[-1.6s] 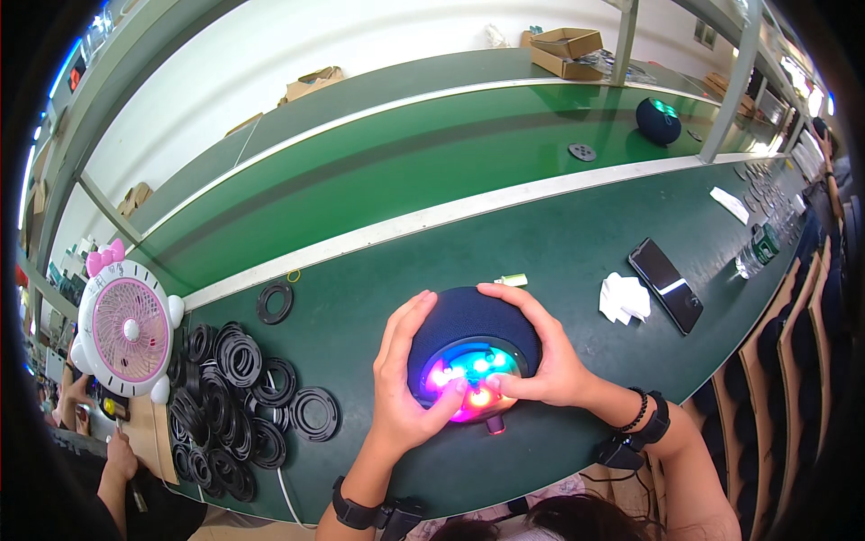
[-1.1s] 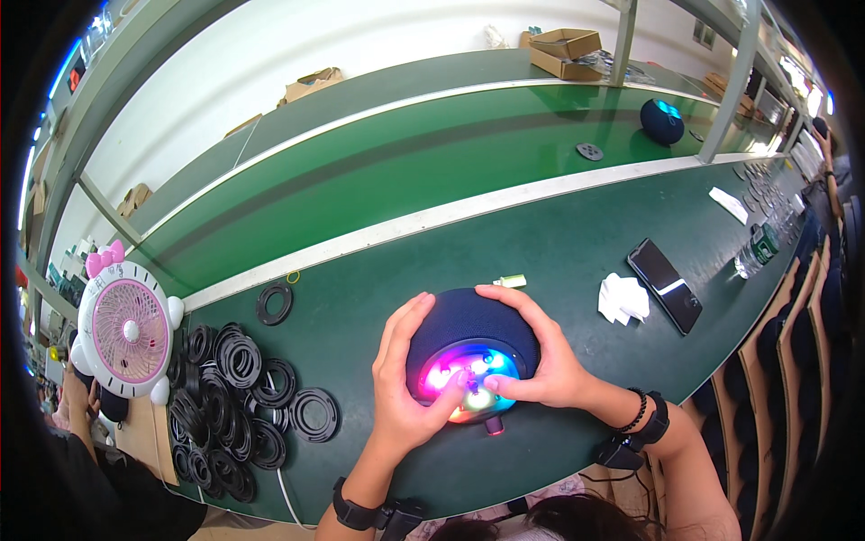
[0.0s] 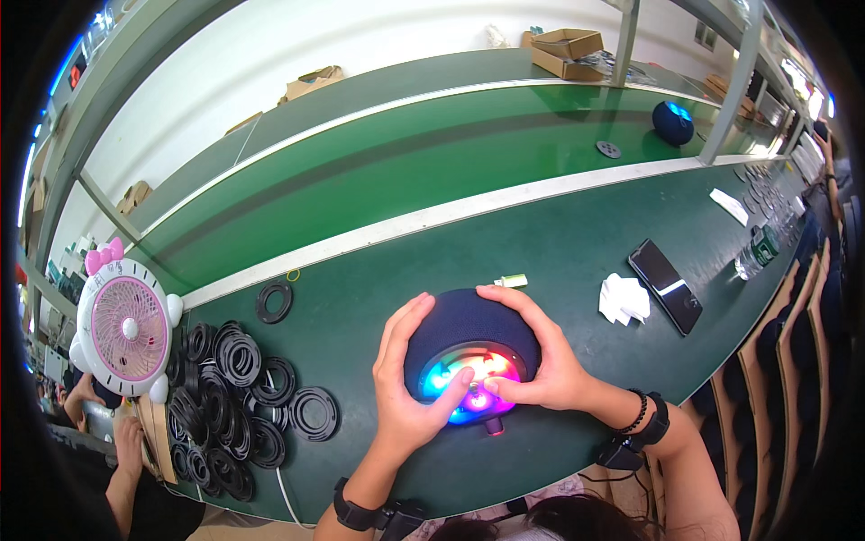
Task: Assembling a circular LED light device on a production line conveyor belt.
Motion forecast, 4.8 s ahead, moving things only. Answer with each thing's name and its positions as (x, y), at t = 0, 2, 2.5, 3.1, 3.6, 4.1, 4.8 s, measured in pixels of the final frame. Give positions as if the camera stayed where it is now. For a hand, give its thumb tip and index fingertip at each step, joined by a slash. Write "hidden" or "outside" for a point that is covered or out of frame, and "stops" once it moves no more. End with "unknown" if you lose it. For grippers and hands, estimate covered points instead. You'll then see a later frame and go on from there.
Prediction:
navy round LED speaker: (472, 354) (473, 356) (476, 355) (478, 355) (474, 355) (476, 355) (490, 354)
right hand: (489, 386)/(483, 296) (489, 389)/(485, 298) (497, 384)/(487, 294) (494, 389)/(489, 294) (493, 387)/(485, 295) (494, 385)/(486, 294) (494, 375)/(500, 291)

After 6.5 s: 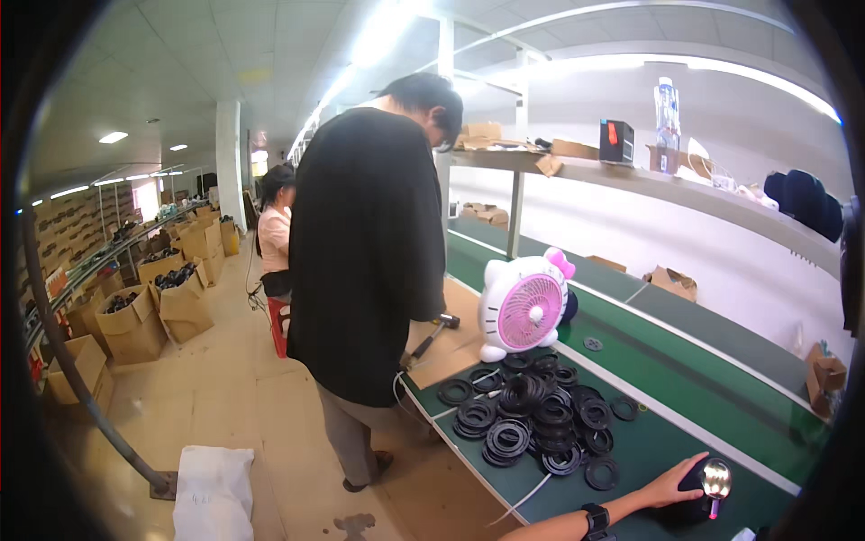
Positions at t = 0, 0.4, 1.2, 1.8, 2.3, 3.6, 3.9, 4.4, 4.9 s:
navy round LED speaker: (703, 484) (699, 493) (701, 493) (691, 507) (689, 512) (728, 415) (730, 418) (743, 422) (761, 414)
pink USB stick: (715, 509) (712, 510) (720, 505) (734, 497) hidden (738, 369) (746, 375) (772, 375) hidden
left hand: (698, 493)/(706, 450) (695, 501)/(711, 449) (689, 507)/(709, 464) (696, 491)/(693, 460) (690, 527)/(709, 469) (685, 519)/(701, 466) (689, 507)/(697, 467) (689, 503)/(697, 470) (694, 505)/(702, 475)

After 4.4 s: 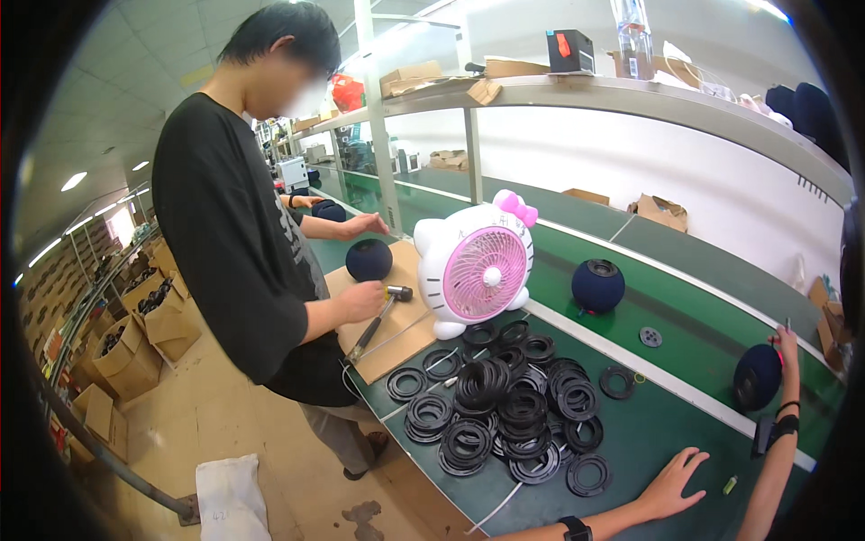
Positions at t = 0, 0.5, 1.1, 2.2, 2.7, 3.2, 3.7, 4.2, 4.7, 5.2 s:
navy round LED speaker: (757, 377) (787, 372) stops
navy round LED speaker: (597, 285) (597, 285) (597, 285) (597, 285) (666, 305) (708, 428) (702, 440) (715, 462) (697, 482) (697, 482)
pink USB stick: (787, 326) hidden hidden (698, 458) (707, 462) (715, 467) (724, 471) hidden hidden hidden
left hand: (697, 490)/(706, 451) (701, 496)/(711, 460) (698, 488)/(704, 465) (696, 473)/(692, 472) (702, 474)/(698, 469) (694, 442)/(675, 393) (706, 465)/(710, 407) (702, 496)/(735, 435) (526, 343)/(501, 314) (551, 384)/(567, 349)
right hand: (778, 325)/(774, 335) (733, 317)/(732, 321) (751, 326)/(752, 346) (690, 335)/(703, 294) (657, 309)/(684, 284) (730, 405)/(711, 409) (721, 458)/(722, 445) (711, 468)/(719, 450) (692, 474)/(699, 463) (699, 476)/(705, 467)

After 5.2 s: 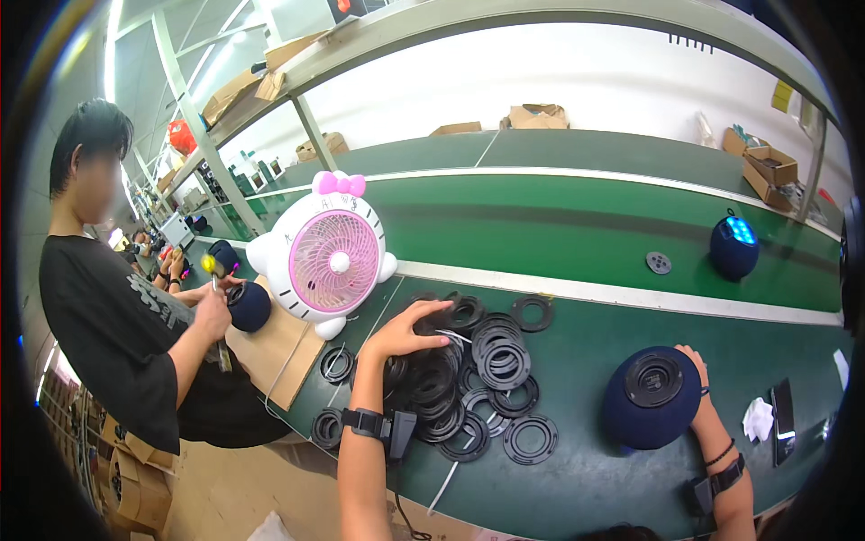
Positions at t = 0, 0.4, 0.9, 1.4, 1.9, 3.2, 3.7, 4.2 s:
pink and white Hello Kitty desk fan: (334, 262) (344, 257) (330, 264) (340, 270) (340, 269) (339, 276) (351, 269) (351, 269)
left hand: (447, 345)/(452, 302) (294, 252)/(261, 247) (263, 258)/(263, 268) (263, 254)/(275, 267) (262, 222)/(267, 247) (252, 241)/(253, 245) (614, 437)/(644, 340) (631, 378)/(622, 318)
right hand: (662, 376)/(665, 363) (668, 375)/(671, 366) (662, 373)/(665, 364) (664, 370)/(668, 364) (662, 375)/(665, 366) (652, 374)/(654, 359) (650, 364)/(652, 354) (706, 380)/(696, 375)

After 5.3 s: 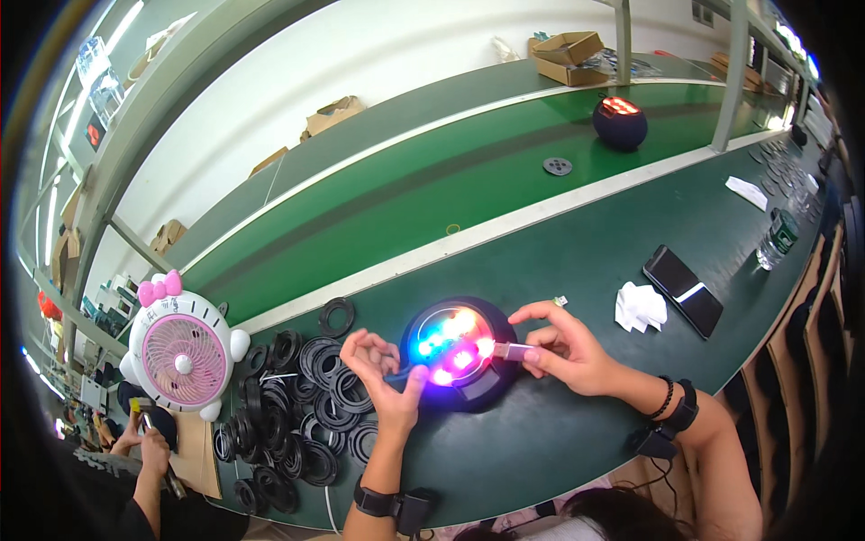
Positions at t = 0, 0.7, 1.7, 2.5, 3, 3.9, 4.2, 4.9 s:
navy round LED speaker: (458, 354) (474, 357) (485, 348) (495, 350) (511, 347) (486, 356) stops
pink USB stick: (515, 352) (501, 361) hidden hidden hidden (519, 393) (518, 393) (517, 415)
left hand: (421, 364)/(372, 333) (480, 396)/(444, 310) (507, 391)/(465, 317) (529, 388)/(480, 313) (526, 385)/(480, 291) (469, 396)/(437, 308) (466, 385)/(444, 309) (474, 380)/(437, 313)
right hand: (526, 351)/(513, 340) (521, 382)/(510, 365) (526, 371)/(530, 357) (502, 408)/(500, 340) (516, 377)/(516, 341) (525, 347)/(515, 300) (516, 342)/(510, 295) (507, 390)/(512, 303)

